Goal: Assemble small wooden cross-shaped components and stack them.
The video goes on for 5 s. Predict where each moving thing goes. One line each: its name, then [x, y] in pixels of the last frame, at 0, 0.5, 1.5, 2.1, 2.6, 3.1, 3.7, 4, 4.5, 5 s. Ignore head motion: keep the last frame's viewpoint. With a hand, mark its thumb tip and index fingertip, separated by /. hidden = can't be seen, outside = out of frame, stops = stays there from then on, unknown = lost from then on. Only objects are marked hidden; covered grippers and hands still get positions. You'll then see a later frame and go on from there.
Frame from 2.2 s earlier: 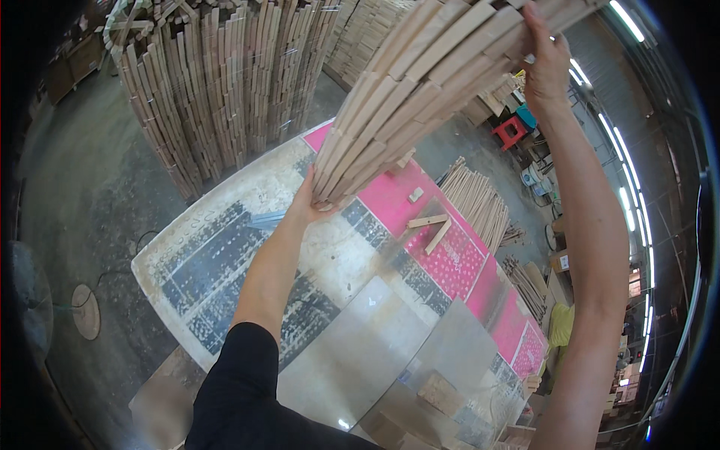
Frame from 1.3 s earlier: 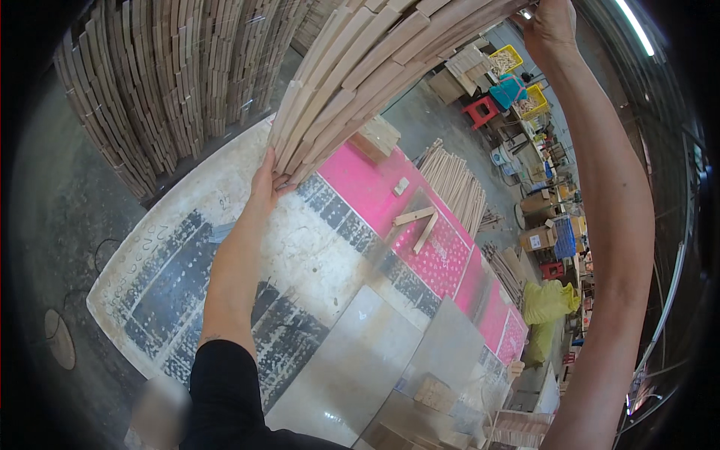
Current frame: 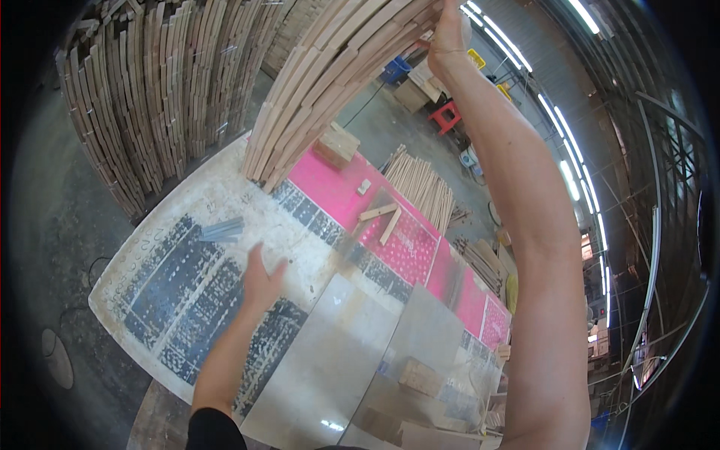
tall stack of wooden crosses: [335, 70] [398, 407] stops
H-shaped wooden piece: hidden hidden hidden hidden outside [154, 449] outside outside outside outside
H-shaped wooden piece: hidden hidden outside [451, 448] [470, 436] outside outside outside outside outside
left hand: [283, 264]/[257, 245] [284, 321]/[266, 300] [281, 393]/[270, 378] outside/[284, 442] outside outside outside outside outside outside
right hand: outside/[430, 3] [465, 69]/[460, 68] outside outside/[461, 449] [470, 441]/[471, 438] outside outside outside outside outside

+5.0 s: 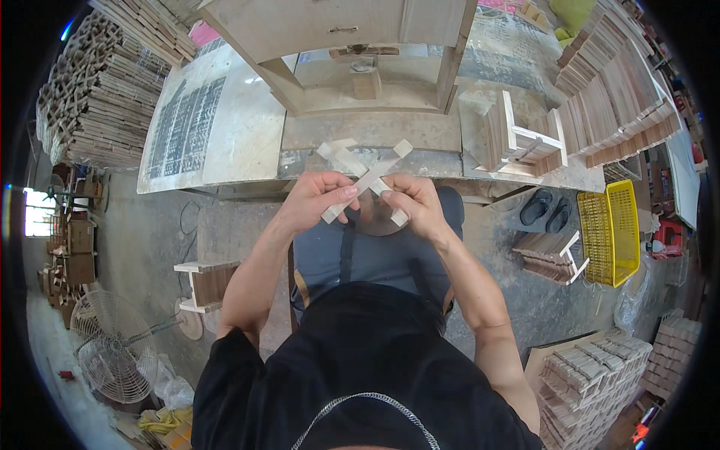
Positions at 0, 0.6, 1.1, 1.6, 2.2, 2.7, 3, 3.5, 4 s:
H-shaped wooden piece: [367, 180] [363, 167] [360, 143] [363, 89] [362, 65] [363, 71] [370, 65] [329, 180] [247, 144]
H-shaped wooden piece: [362, 175] [359, 157] [356, 132] [371, 89] [397, 74] [396, 78] [399, 74] [352, 170] [245, 134]
left hand: [354, 188]/[357, 192] [346, 175]/[348, 184] [344, 152]/[349, 159] [353, 108]/[347, 106] [365, 69]/[352, 74] [362, 75]/[352, 77] [367, 66]/[360, 68] [304, 165]/[313, 167] [205, 252]/[203, 254]
right hand: [385, 195]/[378, 195] [383, 175]/[373, 178] [380, 157]/[370, 161] [396, 87]/[378, 101] [507, 214]/[502, 207] [513, 218]/[508, 213] [501, 242]/[498, 237] [417, 206]/[383, 177] [258, 132]/[262, 129]

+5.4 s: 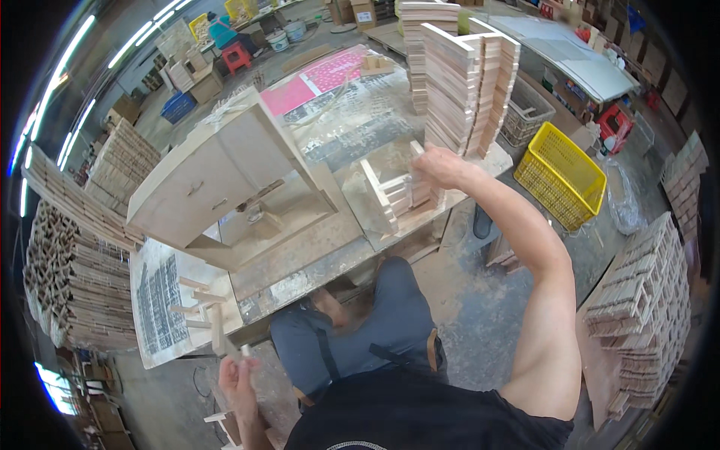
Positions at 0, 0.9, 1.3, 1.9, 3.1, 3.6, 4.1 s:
H-shaped wooden piece: [228, 343] [302, 310] [296, 297] [282, 284] [258, 225] stops
H-shaped wooden piece: [399, 180] [291, 299] [286, 296] [275, 287] [286, 213] stops
left hand: [243, 362]/[241, 357] [297, 334]/[288, 320] [290, 313]/[295, 309] [273, 299]/[283, 301] [258, 228]/[255, 229] stops
right hand: [428, 175]/[423, 172] [321, 309]/[320, 304] [314, 302]/[309, 296] [301, 291]/[297, 288] [289, 193]/[287, 211] [310, 215]/[314, 218] [380, 261]/[381, 263]

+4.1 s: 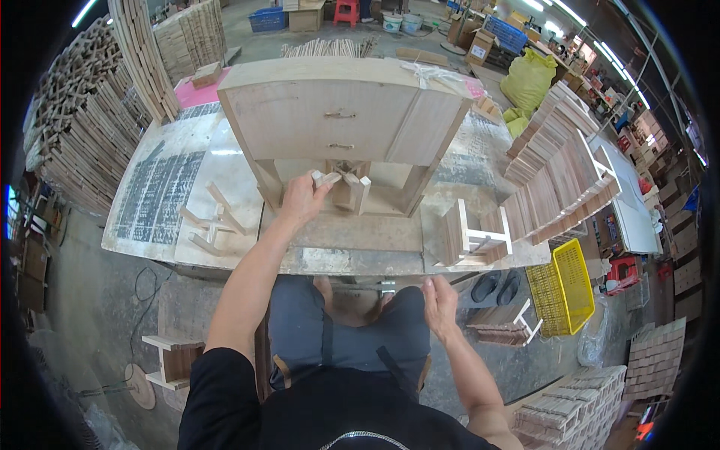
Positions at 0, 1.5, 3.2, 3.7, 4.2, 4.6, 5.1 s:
H-shaped wooden piece: [326, 179] [195, 212] [205, 214] stops
H-shaped wooden piece: [357, 187] [205, 201] [215, 205] stops
H-shaped wooden piece: [162, 361] [162, 361] [160, 340] [161, 352] [137, 340] [351, 317] [356, 295]
H-shaped wooden piece: [485, 234] [485, 234] [504, 244] [498, 225] [434, 247] [346, 293] [348, 288]
left hand: [328, 184]/[320, 180] [221, 249]/[198, 235] [187, 352]/[178, 350] [167, 362]/[167, 361] [155, 361]/[149, 350] [335, 325]/[334, 310] [346, 303]/[347, 301]
right hand: [429, 282]/[425, 283] [226, 191]/[227, 183] [513, 245]/[511, 234] [518, 235]/[519, 234] [449, 284]/[456, 281] [364, 316]/[362, 306] [360, 308]/[357, 299]

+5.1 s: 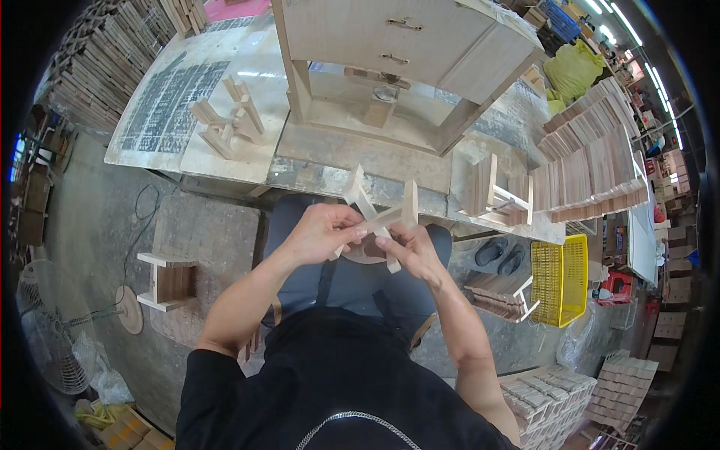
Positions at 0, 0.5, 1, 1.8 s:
H-shaped wooden piece: [380, 222] [377, 175] [376, 105] [367, 97]
H-shaped wooden piece: [370, 214] [378, 168] [395, 103] [399, 97]
left hand: [364, 231]/[364, 230] [350, 176]/[359, 179] [366, 120]/[360, 117] [368, 107]/[363, 101]
right hand: [377, 239]/[375, 229] [384, 191]/[375, 199] [379, 130]/[389, 121] [390, 114]/[407, 120]

